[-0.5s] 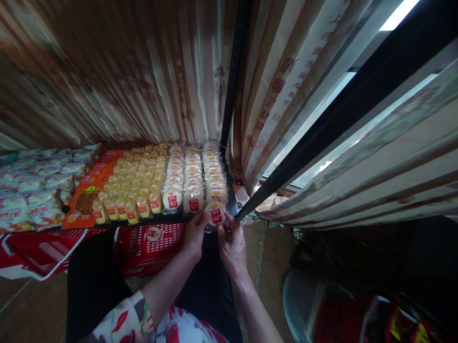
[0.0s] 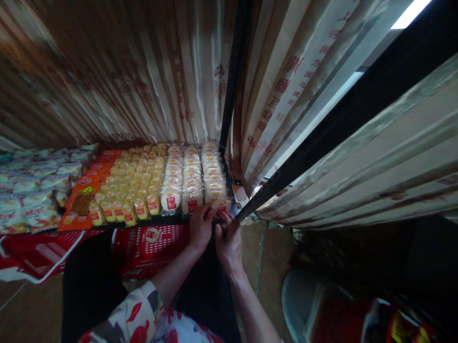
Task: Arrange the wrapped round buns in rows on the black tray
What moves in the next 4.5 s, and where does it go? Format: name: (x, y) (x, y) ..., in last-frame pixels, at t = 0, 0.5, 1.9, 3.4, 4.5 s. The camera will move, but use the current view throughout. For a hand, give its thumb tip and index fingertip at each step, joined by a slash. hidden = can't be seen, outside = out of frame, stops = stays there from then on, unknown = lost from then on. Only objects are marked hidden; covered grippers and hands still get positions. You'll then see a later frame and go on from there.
left hand: (211, 210)/(213, 205) (212, 213)/(212, 200) (217, 212)/(214, 198) (211, 206)/(214, 195) (178, 248)/(185, 236)
right hand: (219, 225)/(220, 213) (220, 224)/(219, 213) (218, 174)/(221, 166) (218, 202)/(223, 190) (180, 245)/(174, 231)

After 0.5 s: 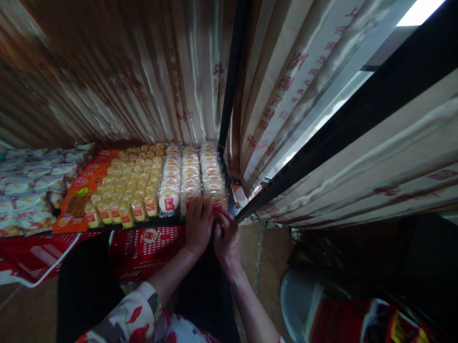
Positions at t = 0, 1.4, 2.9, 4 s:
left hand: (211, 215)/(211, 201) (216, 214)/(213, 199) (210, 208)/(213, 196) (176, 250)/(184, 238)
right hand: (219, 225)/(218, 214) (217, 174)/(220, 166) (217, 203)/(222, 190) (178, 247)/(172, 233)

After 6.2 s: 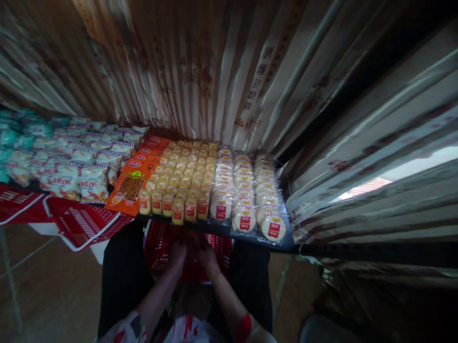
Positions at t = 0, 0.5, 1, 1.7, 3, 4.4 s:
wrapped round bun with red label: (192, 246) (201, 252) (204, 259) (216, 283) (216, 281) (225, 240)
left hand: (186, 241)/(190, 240) (196, 245)/(197, 247) (204, 250)/(204, 248) (206, 280)/(215, 264) (208, 273)/(196, 251) (216, 238)/(214, 226)
right hand: (196, 238)/(193, 237) (201, 248)/(196, 243) (207, 255)/(198, 247) (225, 269)/(217, 266) (226, 290)/(225, 268) (233, 260)/(235, 244)

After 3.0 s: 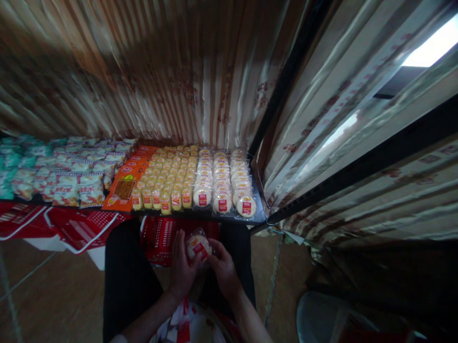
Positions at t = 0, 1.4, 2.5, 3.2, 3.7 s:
wrapped round bun with red label: (198, 249) (205, 218) (202, 203) (203, 198) (204, 196)
left hand: (195, 251)/(184, 233) (198, 218)/(197, 210) (201, 210)/(196, 196) (203, 212)/(206, 199) (207, 209)/(209, 194)
right hand: (206, 254)/(208, 242) (213, 234)/(215, 222) (211, 222)/(209, 210) (239, 202)/(246, 191) (235, 199)/(241, 189)

